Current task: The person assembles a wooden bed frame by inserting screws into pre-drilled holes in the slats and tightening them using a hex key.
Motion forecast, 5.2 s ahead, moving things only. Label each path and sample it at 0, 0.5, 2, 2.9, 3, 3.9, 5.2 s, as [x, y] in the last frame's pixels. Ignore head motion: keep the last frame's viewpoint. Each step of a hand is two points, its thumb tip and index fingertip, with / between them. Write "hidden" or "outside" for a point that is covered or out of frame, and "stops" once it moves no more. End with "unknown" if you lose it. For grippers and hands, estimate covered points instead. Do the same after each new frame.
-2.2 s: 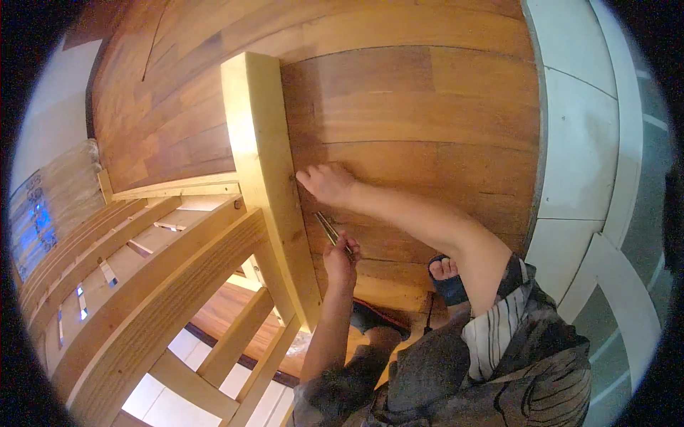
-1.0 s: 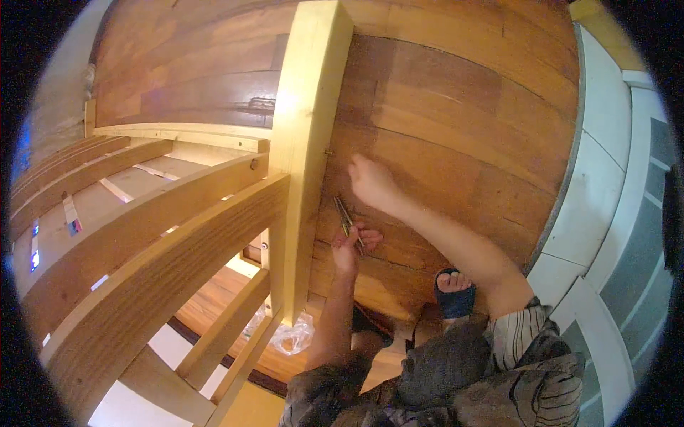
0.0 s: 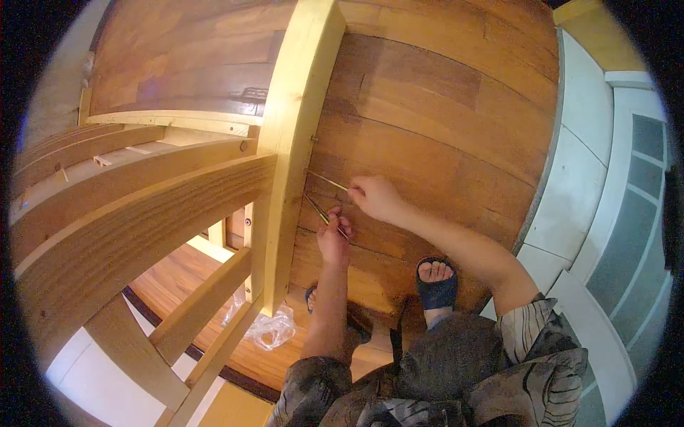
long brass screw: [329, 181] [324, 175] [311, 171] stops
bunch of long brass screws: [326, 217] [325, 214] [333, 224] [372, 234] stops
clear plastic bag: [268, 327] [268, 327] [268, 327] [268, 327] [268, 327] [268, 327] [252, 348]
left hand: [332, 212]/[340, 209] [330, 211]/[338, 210] [332, 214]/[339, 220] [328, 272]/[325, 272] [318, 276]/[316, 277] [290, 311]/[288, 311] [285, 312]/[288, 313]
right hand: [352, 191]/[355, 190] [344, 181]/[349, 180] [320, 188]/[320, 188] [344, 176]/[348, 175] [350, 171]/[354, 170] [345, 176]/[348, 173] [348, 208]/[352, 204]

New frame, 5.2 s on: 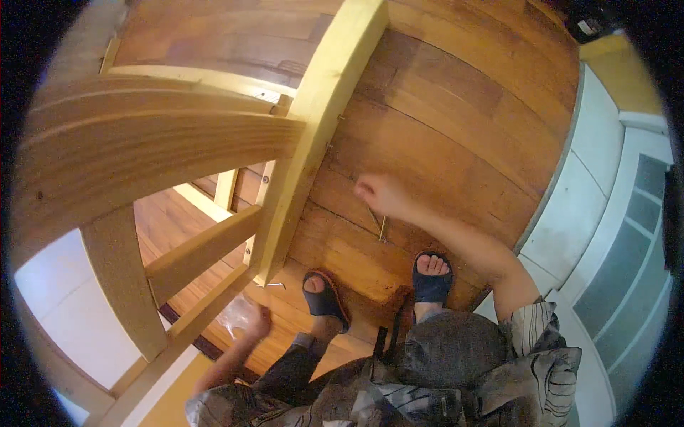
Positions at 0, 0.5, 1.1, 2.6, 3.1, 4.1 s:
silver hex key: hidden [370, 157] [358, 126] [368, 137] [372, 131] [373, 128]
left hand: [276, 286]/[279, 288] [385, 188]/[387, 181] [362, 127]/[366, 125] [352, 123]/[356, 121] [358, 124]/[360, 123] [357, 123]/[359, 123]
right hand: [359, 189]/[363, 187] [383, 174]/[385, 179] [372, 132]/[373, 134] [388, 141]/[393, 148] [388, 136]/[392, 151] [391, 131]/[394, 154]

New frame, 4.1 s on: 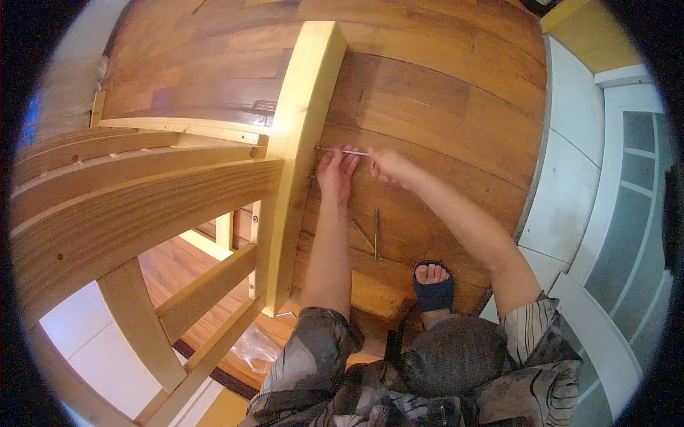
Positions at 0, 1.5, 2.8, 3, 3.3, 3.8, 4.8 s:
right hand: [369, 152]/[376, 173] [375, 144]/[380, 159] [369, 156]/[376, 167] [367, 160]/[373, 173] [366, 140]/[370, 157] [364, 153]/[369, 168] [366, 158]/[373, 164]

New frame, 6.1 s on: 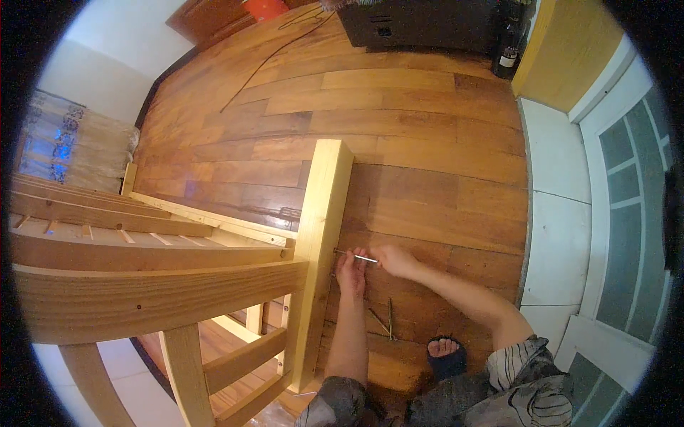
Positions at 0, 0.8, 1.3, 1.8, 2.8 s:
right hand: [374, 253]/[379, 260] [374, 256]/[382, 265] [376, 253]/[387, 254] [371, 269]/[383, 258] [372, 268]/[381, 276]

